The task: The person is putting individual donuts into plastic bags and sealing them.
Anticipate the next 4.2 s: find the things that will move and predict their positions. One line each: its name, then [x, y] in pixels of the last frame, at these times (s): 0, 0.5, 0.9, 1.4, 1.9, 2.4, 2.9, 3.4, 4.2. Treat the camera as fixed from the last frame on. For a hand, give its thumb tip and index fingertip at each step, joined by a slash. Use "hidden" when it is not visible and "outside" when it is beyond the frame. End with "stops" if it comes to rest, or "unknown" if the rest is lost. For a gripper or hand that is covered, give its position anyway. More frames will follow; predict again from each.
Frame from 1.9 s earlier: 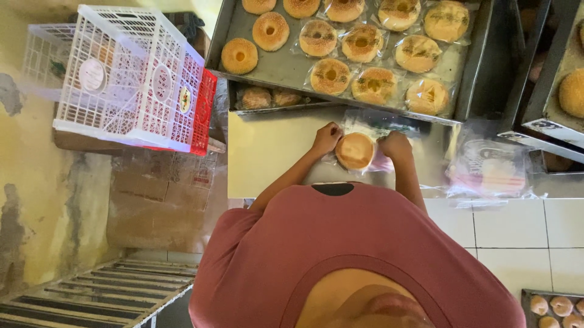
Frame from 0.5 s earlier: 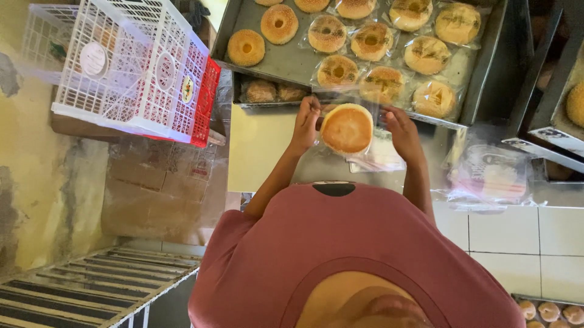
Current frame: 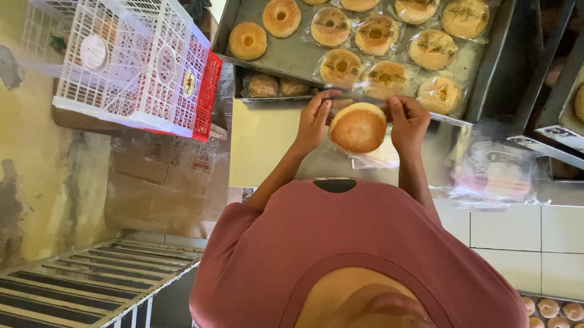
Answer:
golden ring donut: [357, 128] [358, 136] [351, 139] [356, 135] [356, 133] [347, 135] [350, 135] [349, 125] [350, 141]
clear printed plastic bag: [357, 122] [356, 129] [350, 135] [356, 130] [358, 129] [350, 131] [351, 129] [350, 122] [350, 138]
left hand: [328, 101]/[338, 94] [337, 105]/[344, 93] [338, 114]/[341, 97] [343, 116]/[348, 98] [332, 112]/[340, 98] [319, 110]/[328, 97] [316, 106]/[325, 94] [311, 102]/[323, 93] [303, 108]/[310, 114]
right hand: [392, 99]/[386, 101] [365, 98]/[368, 97] [339, 104]/[339, 95] [365, 86]/[361, 90] [449, 67]/[442, 67] [512, 64]/[501, 74] [384, 118]/[389, 95] [389, 103]/[390, 94] [396, 119]/[388, 121]

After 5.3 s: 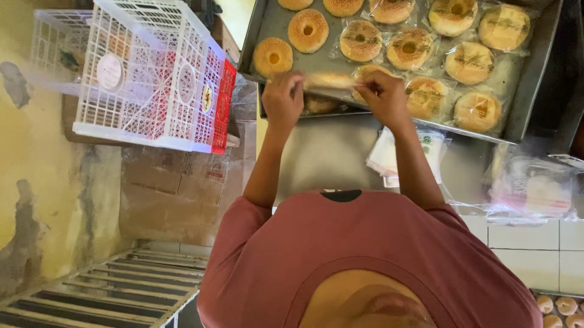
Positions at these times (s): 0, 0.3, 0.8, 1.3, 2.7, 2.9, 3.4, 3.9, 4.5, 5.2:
golden ring donut: [330, 81] [320, 63] [318, 75] [321, 74] [330, 72] stops
clear printed plastic bag: [330, 81] [320, 63] [318, 75] [321, 74] [330, 72] stops
clear printed plastic bag: hidden hidden hidden hidden [395, 145] [395, 145] [396, 149] [403, 142] [419, 137] [408, 133]
left hand: [300, 78]/[300, 77] [296, 66]/[292, 68] [303, 81]/[298, 69] [306, 80]/[305, 59] [398, 179]/[404, 172] [394, 172]/[404, 169] [402, 166]/[403, 165] [403, 159]/[406, 156] [406, 147]/[414, 136] [392, 141]/[413, 124]
right hand: [356, 89]/[359, 87] [343, 80]/[343, 79] [339, 97]/[338, 97] [357, 110]/[363, 100] [501, 218]/[524, 201] [491, 193]/[505, 181] [410, 167]/[407, 162] [416, 157]/[413, 153] [453, 143]/[442, 138] [401, 153]/[399, 146]

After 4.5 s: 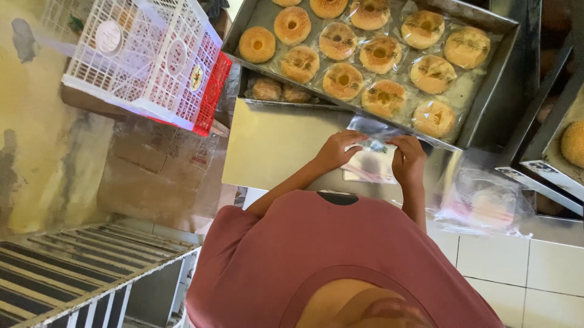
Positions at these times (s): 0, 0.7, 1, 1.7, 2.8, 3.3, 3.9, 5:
sesame ring donut: [292, 26] [292, 26] [292, 26] [292, 26] [292, 26] [292, 39] [290, 36] [321, 129]
clear printed plastic bag: [374, 141] [361, 135] [359, 129] [319, 130] [282, 136] [280, 135] [282, 133] [305, 120]
left hand: [360, 149]/[367, 139] [344, 140]/[359, 124] [362, 164]/[377, 151] [295, 131]/[304, 115] [252, 133]/[254, 116] [247, 130]/[248, 111] [248, 132]/[250, 110] [283, 130]/[285, 102]
right hand: [400, 149]/[390, 143] [350, 152]/[349, 145] [354, 143]/[356, 127] [314, 148]/[311, 144] [299, 24]/[307, 16] [303, 20]/[314, 33] [306, 14]/[300, 23] [362, 111]/[342, 110]

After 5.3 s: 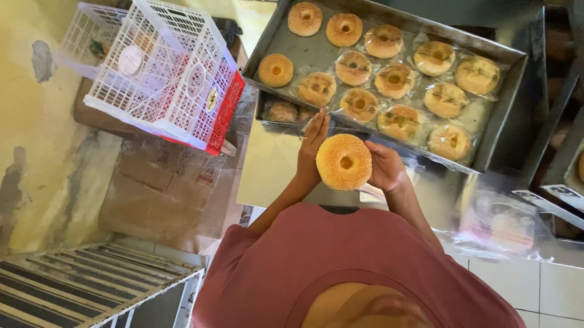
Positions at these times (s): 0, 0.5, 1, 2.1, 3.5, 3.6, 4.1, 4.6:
sesame ring donut: [344, 162] [364, 150] [374, 139] [366, 138] [365, 152] [364, 155] [359, 152] [362, 162]
clear printed plastic bag: [339, 130] [337, 124] [338, 121] [351, 130] [364, 158] [363, 159] [364, 158] [362, 162]
left hand: [332, 143]/[327, 116] [342, 146]/[344, 124] [344, 158]/[358, 139] [356, 159]/[368, 149] [353, 164]/[361, 135] [349, 162]/[357, 134] [345, 153]/[350, 126] [347, 157]/[357, 131]
right hand: [370, 142]/[353, 144] [391, 137]/[369, 133] [399, 138]/[383, 125] [389, 149]/[371, 136] [377, 155]/[359, 153] [384, 158]/[363, 155] [369, 171]/[386, 137] [360, 174]/[364, 149]

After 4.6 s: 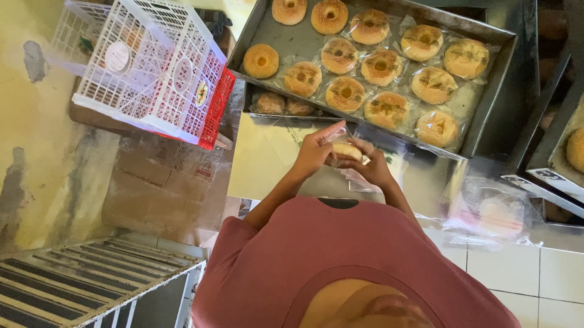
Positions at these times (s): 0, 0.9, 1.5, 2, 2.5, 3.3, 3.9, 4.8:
sesame ring donut: [345, 152] [352, 160] [356, 147] [355, 161] [352, 163] [352, 166] [357, 163] [339, 158]
clear printed plastic bag: [347, 152] [352, 152] [356, 140] [354, 155] [353, 156] [351, 160] [358, 154] [343, 152]
left hand: [331, 148]/[340, 121] [334, 137]/[340, 134] [327, 123]/[335, 117] [338, 131]/[342, 116] [342, 138]/[346, 117] [342, 143]/[347, 123] [345, 143]/[353, 125] [314, 129]/[323, 115]
right hand: [346, 165]/[349, 139] [379, 138]/[364, 135] [387, 124]/[387, 126] [342, 124]/[345, 114] [349, 116]/[352, 115] [349, 130]/[350, 123] [377, 115]/[372, 117] [511, 115]/[504, 114]

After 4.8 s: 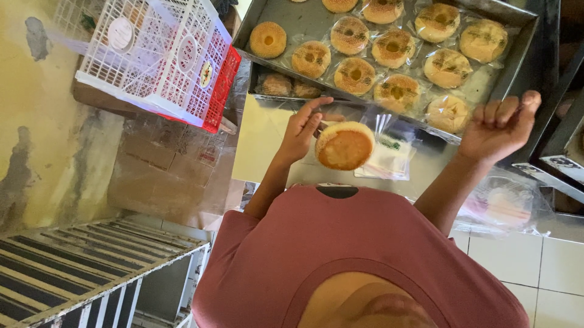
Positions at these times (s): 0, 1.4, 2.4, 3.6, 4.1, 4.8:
sesame ring donut: [345, 146] [350, 139] [350, 137] [314, 26] [310, 23] [311, 13]
clear printed plastic bag: [349, 139] [351, 136] [350, 135] [314, 26] [310, 23] [311, 13]
left hand: [320, 115]/[330, 101] [313, 111]/[325, 110] [316, 116]/[315, 108] [292, 22]/[292, 23] [292, 43]/[297, 27] [297, 126]/[273, 108]
right hand: [530, 104]/[522, 103] [393, 120]/[392, 116] [382, 118]/[387, 103] [322, 37]/[321, 38] [324, 44]/[321, 45] [403, 138]/[398, 130]

